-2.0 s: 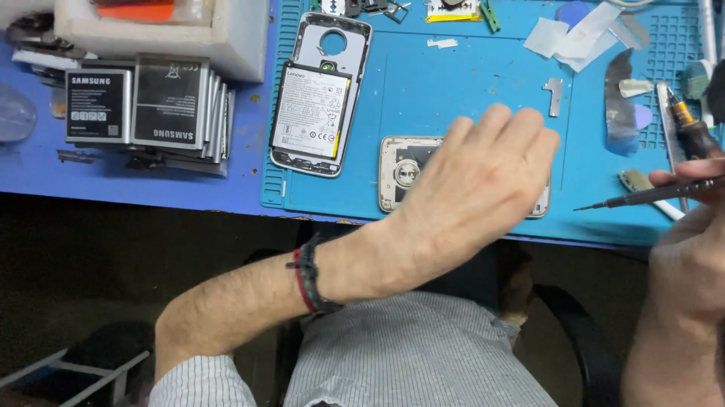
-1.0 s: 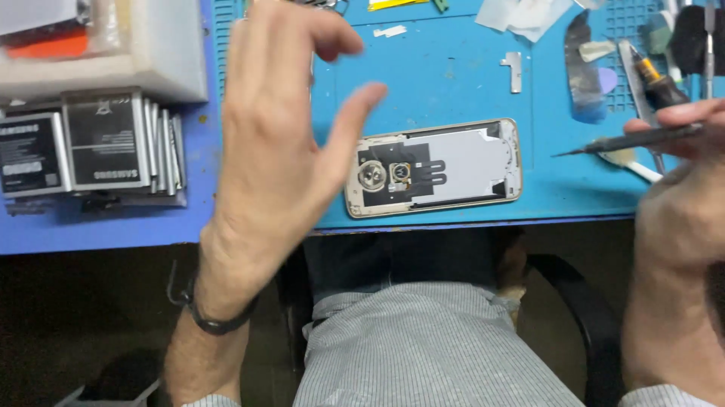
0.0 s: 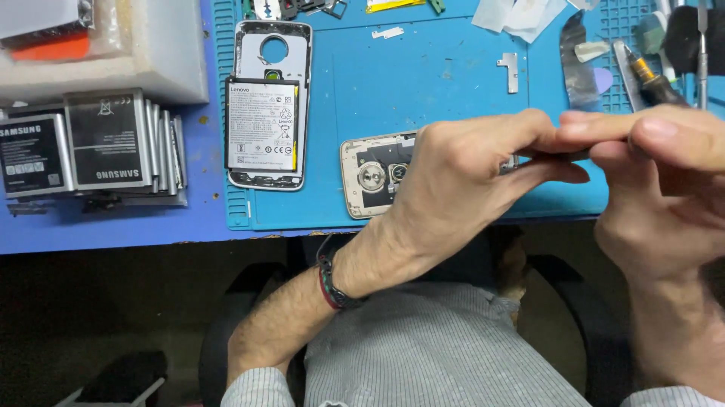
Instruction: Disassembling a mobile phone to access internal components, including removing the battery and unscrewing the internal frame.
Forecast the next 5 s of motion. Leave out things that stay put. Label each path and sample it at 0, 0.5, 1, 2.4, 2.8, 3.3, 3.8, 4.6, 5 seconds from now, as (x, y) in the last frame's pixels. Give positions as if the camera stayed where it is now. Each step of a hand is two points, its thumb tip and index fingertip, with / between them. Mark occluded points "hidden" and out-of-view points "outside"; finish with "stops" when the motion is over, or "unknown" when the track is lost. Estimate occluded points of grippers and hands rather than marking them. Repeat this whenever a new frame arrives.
thin dark precision screwdriver: (578, 155) (572, 163) (575, 150) (587, 144) (585, 143) (587, 149) (600, 146) (567, 124) (566, 130)
left hand: (582, 175)/(559, 151) (583, 194)/(549, 154) (569, 177)/(547, 160) (500, 206)/(488, 158) (505, 200)/(488, 158) (505, 200)/(490, 157) (510, 193)/(502, 151) (543, 158)/(554, 101) (583, 172)/(550, 110)
right hand: (616, 138)/(653, 129) (609, 152)/(638, 144) (590, 152)/(652, 124) (626, 137)/(635, 104) (619, 143)/(641, 102) (634, 129)/(672, 90) (665, 125)/(655, 95) (605, 142)/(613, 73) (609, 113)/(595, 88)

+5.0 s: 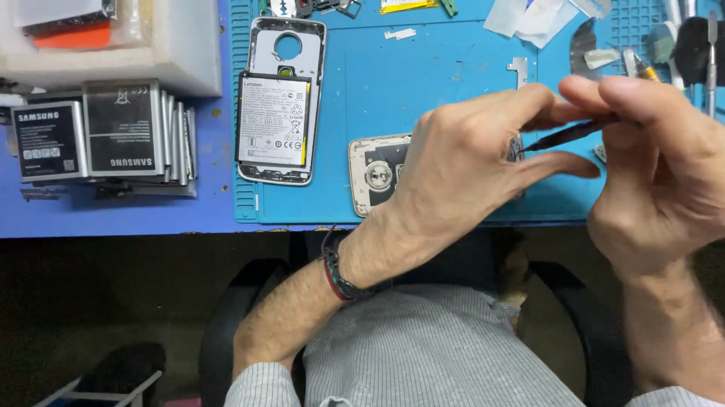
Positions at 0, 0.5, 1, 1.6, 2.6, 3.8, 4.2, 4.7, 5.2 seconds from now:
thin dark precision screwdriver: (578, 131) (590, 132) (585, 135) (597, 115) (586, 127) (587, 116) (588, 116) (620, 122) (632, 107)
left hand: (593, 173)/(562, 111) (574, 155)/(542, 139) (555, 153)/(557, 141) (568, 145)/(551, 133) (523, 157)/(536, 128) (496, 211)/(493, 131) (498, 213)/(481, 142) (497, 213)/(482, 142) (503, 207)/(493, 127)
right hand: (622, 116)/(608, 90) (582, 138)/(625, 80) (580, 120)/(605, 85) (570, 111)/(617, 65) (593, 118)/(622, 78) (607, 96)/(643, 62) (625, 98)/(651, 59) (657, 104)/(724, 52) (667, 74)/(721, 55)

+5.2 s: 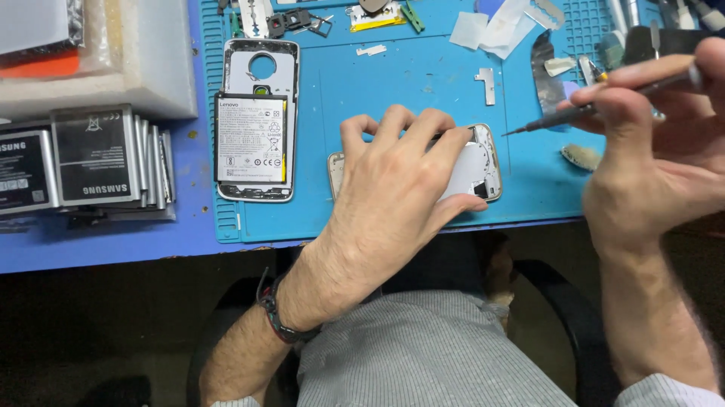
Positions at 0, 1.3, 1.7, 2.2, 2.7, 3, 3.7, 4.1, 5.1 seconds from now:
thin dark precision screwdriver: (589, 110) (536, 97) (524, 106) (536, 92) (528, 90) (527, 87) (532, 86) (582, 97) hidden
left hand: (480, 210)/(465, 134) (532, 108)/(541, 83) (531, 125)/(533, 76) (498, 137)/(497, 73) (487, 209)/(456, 141) (488, 208)/(455, 145) (472, 117)/(479, 120) (454, 119)/(472, 136) (249, 95)/(253, 101)
right hand: (616, 78)/(661, 59) (529, 63)/(586, 50) (531, 73)/(582, 53) (565, 54)/(577, 21) (537, 79)/(557, 27) (563, 64)/(558, 17) (558, 81)/(559, 19) (660, 63)/(627, 37) unknown

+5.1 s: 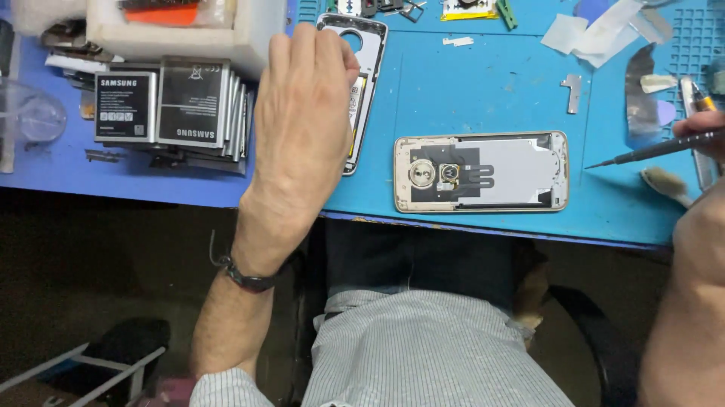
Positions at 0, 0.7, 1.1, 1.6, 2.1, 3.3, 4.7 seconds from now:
thin dark precision screwdriver: hidden (670, 202) (666, 196) (633, 202) (630, 203) (639, 201) (704, 179)
left hand: (338, 63)/(343, 70) (429, 91)/(412, 63) (522, 214)/(532, 137) (611, 227)/(632, 181) (609, 219)/(636, 181) (559, 182)/(552, 196) (526, 156)/(533, 167)

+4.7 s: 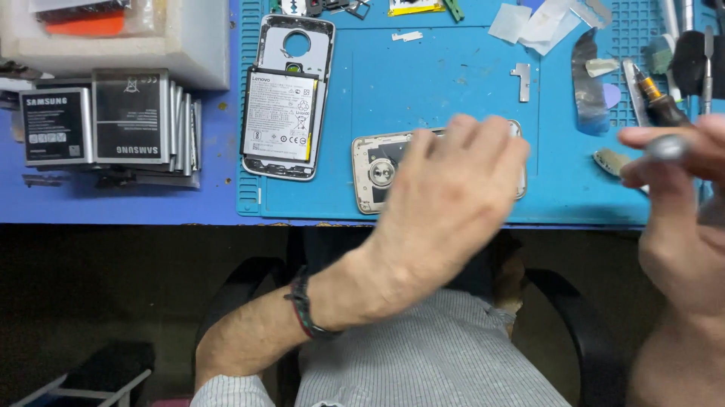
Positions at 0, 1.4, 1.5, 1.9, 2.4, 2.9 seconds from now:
thin dark precision screwdriver: (648, 161) (585, 183) stops
brown-handled screwdriver with gold collar: (660, 106) (660, 106) (660, 106) (671, 112) outside (601, 169)
opened gold-edged phone body: (435, 168) (466, 165) (470, 166) (462, 166) (452, 161) (449, 162)
left hand: (479, 151)/(487, 162) (474, 181)/(462, 146) (474, 181)/(464, 148) (463, 181)/(457, 137) (465, 188)/(450, 143) (463, 187)/(446, 143)

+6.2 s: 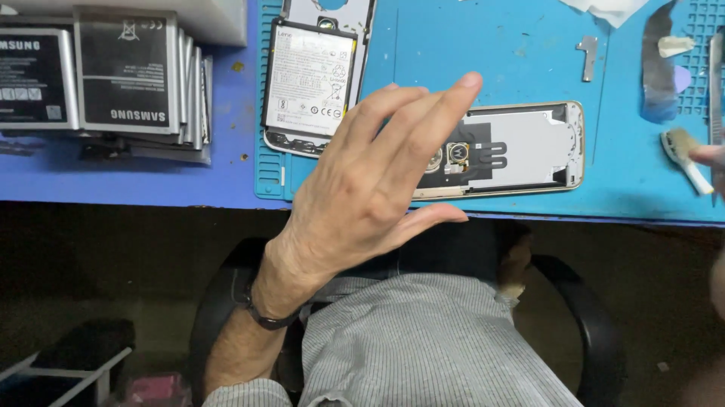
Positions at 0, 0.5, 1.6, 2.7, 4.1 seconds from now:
thin dark precision screwdriver: hidden (576, 165) (543, 188) (530, 194) (531, 197)
left hand: (466, 229)/(461, 92) (473, 218)/(467, 88) (497, 209)/(521, 165) (461, 190)/(464, 161) (459, 174)/(456, 187)

